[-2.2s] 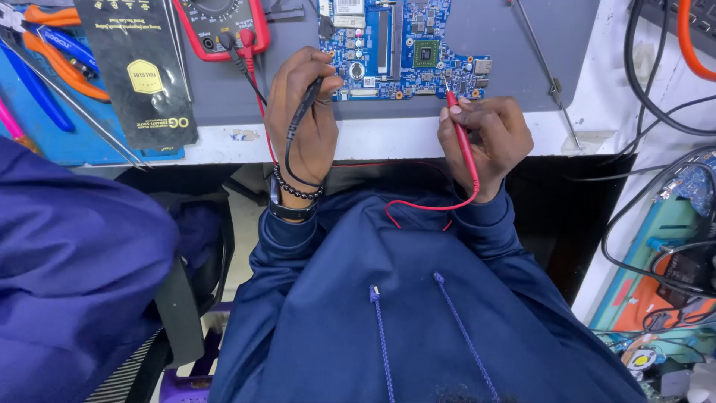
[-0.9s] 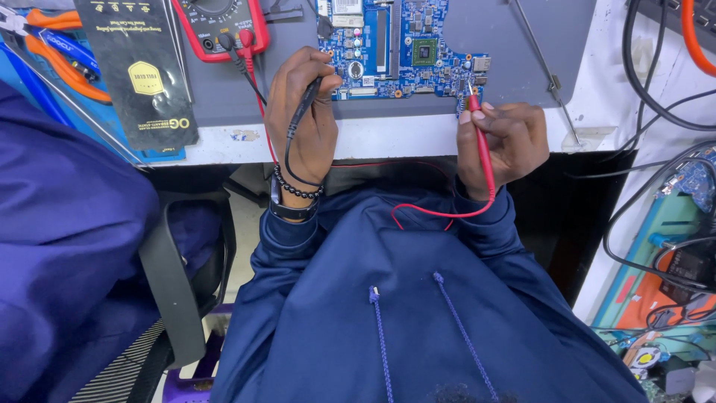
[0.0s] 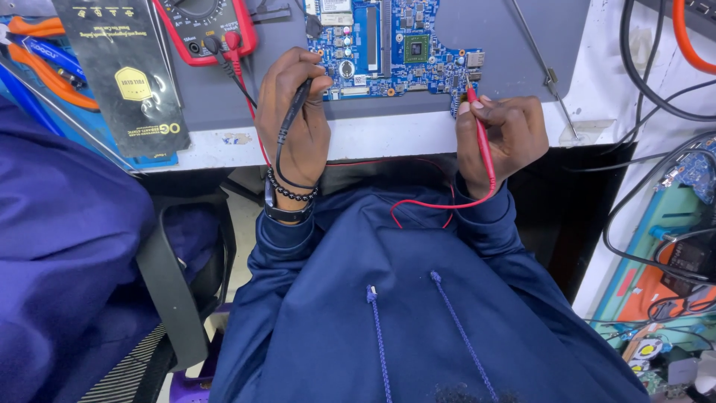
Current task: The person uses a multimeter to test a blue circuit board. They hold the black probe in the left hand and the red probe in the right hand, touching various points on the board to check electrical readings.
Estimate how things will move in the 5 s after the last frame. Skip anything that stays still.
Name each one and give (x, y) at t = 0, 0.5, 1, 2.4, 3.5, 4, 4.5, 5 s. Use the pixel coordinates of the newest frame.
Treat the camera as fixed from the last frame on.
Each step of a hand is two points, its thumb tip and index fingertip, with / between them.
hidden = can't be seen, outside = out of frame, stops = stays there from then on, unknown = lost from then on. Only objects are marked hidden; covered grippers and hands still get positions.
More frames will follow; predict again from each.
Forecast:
red multimeter probe: (481, 134) (480, 131) (503, 135) (425, 22) outside outside outside outside
black multimeter probe: (295, 107) (295, 105) (296, 105) (303, 82) stops
left hand: (321, 77)/(321, 72) (319, 77)/(320, 71) (321, 80)/(322, 74) (331, 61)/(328, 50) (331, 53)/(328, 48) (329, 50)/(327, 47) (333, 52)/(329, 46) (336, 54)/(328, 46)
right hand: (466, 97)/(477, 112) (464, 97)/(476, 112) (484, 102)/(493, 114) (346, 42)/(363, 26) outside outside outside outside

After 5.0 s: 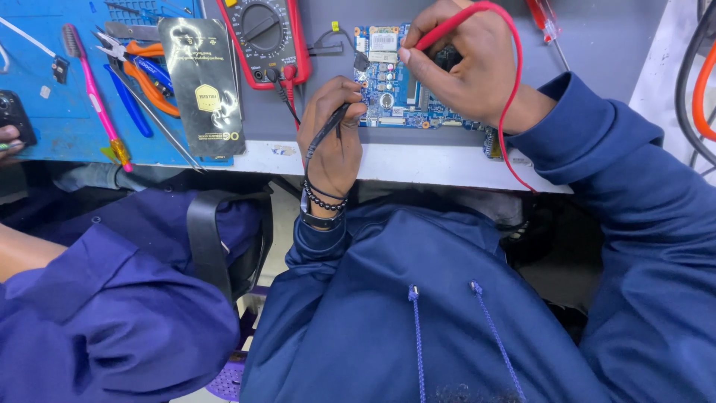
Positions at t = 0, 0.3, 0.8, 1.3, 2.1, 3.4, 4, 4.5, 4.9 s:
red multimeter probe: (442, 30) (429, 52) (439, 29) (429, 45) (427, 49) stops
right hand: (399, 48)/(408, 41) (387, 86)/(398, 64) (405, 49)/(403, 47) (388, 58)/(396, 54) (390, 70)/(393, 58) stops

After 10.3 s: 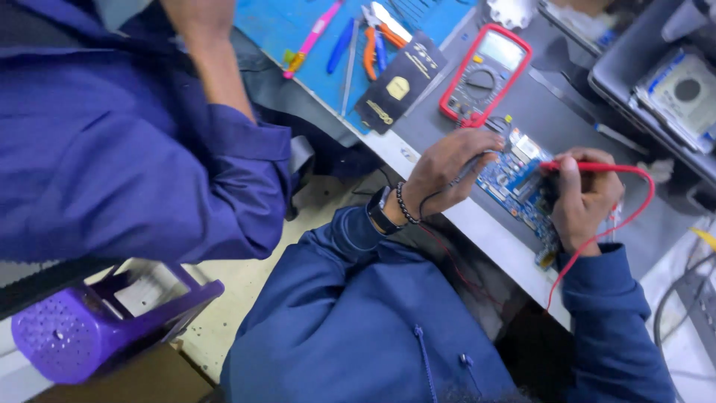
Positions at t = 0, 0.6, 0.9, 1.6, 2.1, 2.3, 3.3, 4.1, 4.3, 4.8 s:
red multimeter probe: (580, 167) (531, 207) (529, 209) (530, 208) (534, 217) (536, 215) (534, 216) (526, 224) (531, 222) (597, 214)
black multimeter probe: (470, 166) (525, 177) (522, 168) (531, 172) (539, 175) (540, 173) (539, 173) (541, 170) (540, 184) (503, 157)
left hand: (493, 157)/(504, 147) (510, 167)/(512, 166) (505, 120)/(505, 97) (482, 86)/(477, 80) (486, 85)/(481, 81) (488, 87)/(482, 83) (483, 84)/(483, 80) (523, 179)/(566, 184) (528, 182)/(573, 181) (525, 163)/(539, 158)
right hand: (571, 157)/(567, 159) (516, 180)/(520, 166) (520, 177)/(514, 169) (521, 179)/(512, 170) (526, 184)/(519, 178) (526, 184)/(520, 178) (526, 184)/(521, 179) (540, 196)/(533, 206) (543, 195)/(531, 204) (601, 182)/(590, 161)

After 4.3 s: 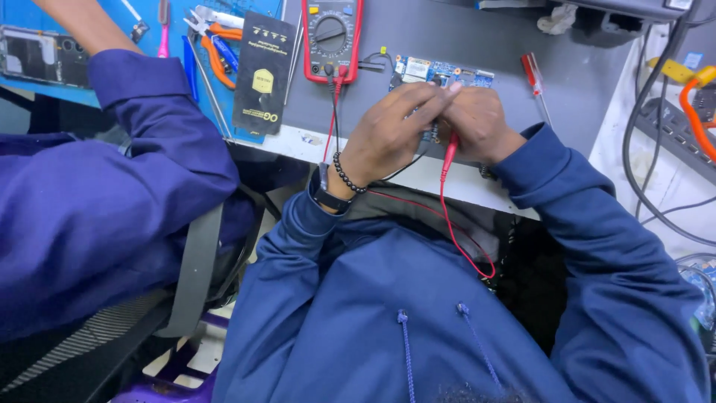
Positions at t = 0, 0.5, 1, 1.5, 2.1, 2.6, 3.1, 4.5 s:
red multimeter probe: (453, 142) (500, 107) (486, 73) (490, 53) (471, 61) (466, 68) (460, 81) (458, 75)
black multimeter probe: (436, 103) (373, 103) (376, 96) (376, 87) (378, 85) stops
left hand: (421, 109)/(454, 88) (396, 97)/(406, 85) (383, 99)/(398, 80) (387, 92)/(394, 72) (394, 97)/(392, 67) (395, 95)/(397, 73) stops
right hand: (450, 110)/(445, 124) (483, 74)/(468, 54) (452, 68)/(465, 55) (464, 56)/(469, 46) (452, 64)/(461, 59) (437, 76)/(449, 71) (424, 89)/(434, 82) (431, 84)/(444, 73)

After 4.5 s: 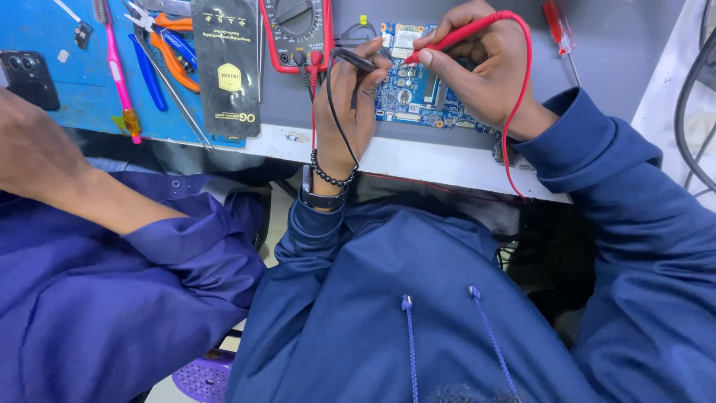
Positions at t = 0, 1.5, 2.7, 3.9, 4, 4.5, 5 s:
red multimeter probe: (453, 38) (474, 33) (550, 91) (552, 104) stops
right hand: (420, 54)/(435, 36) (440, 42)/(453, 31) (511, 97)/(520, 86) (513, 106)/(524, 102) stops

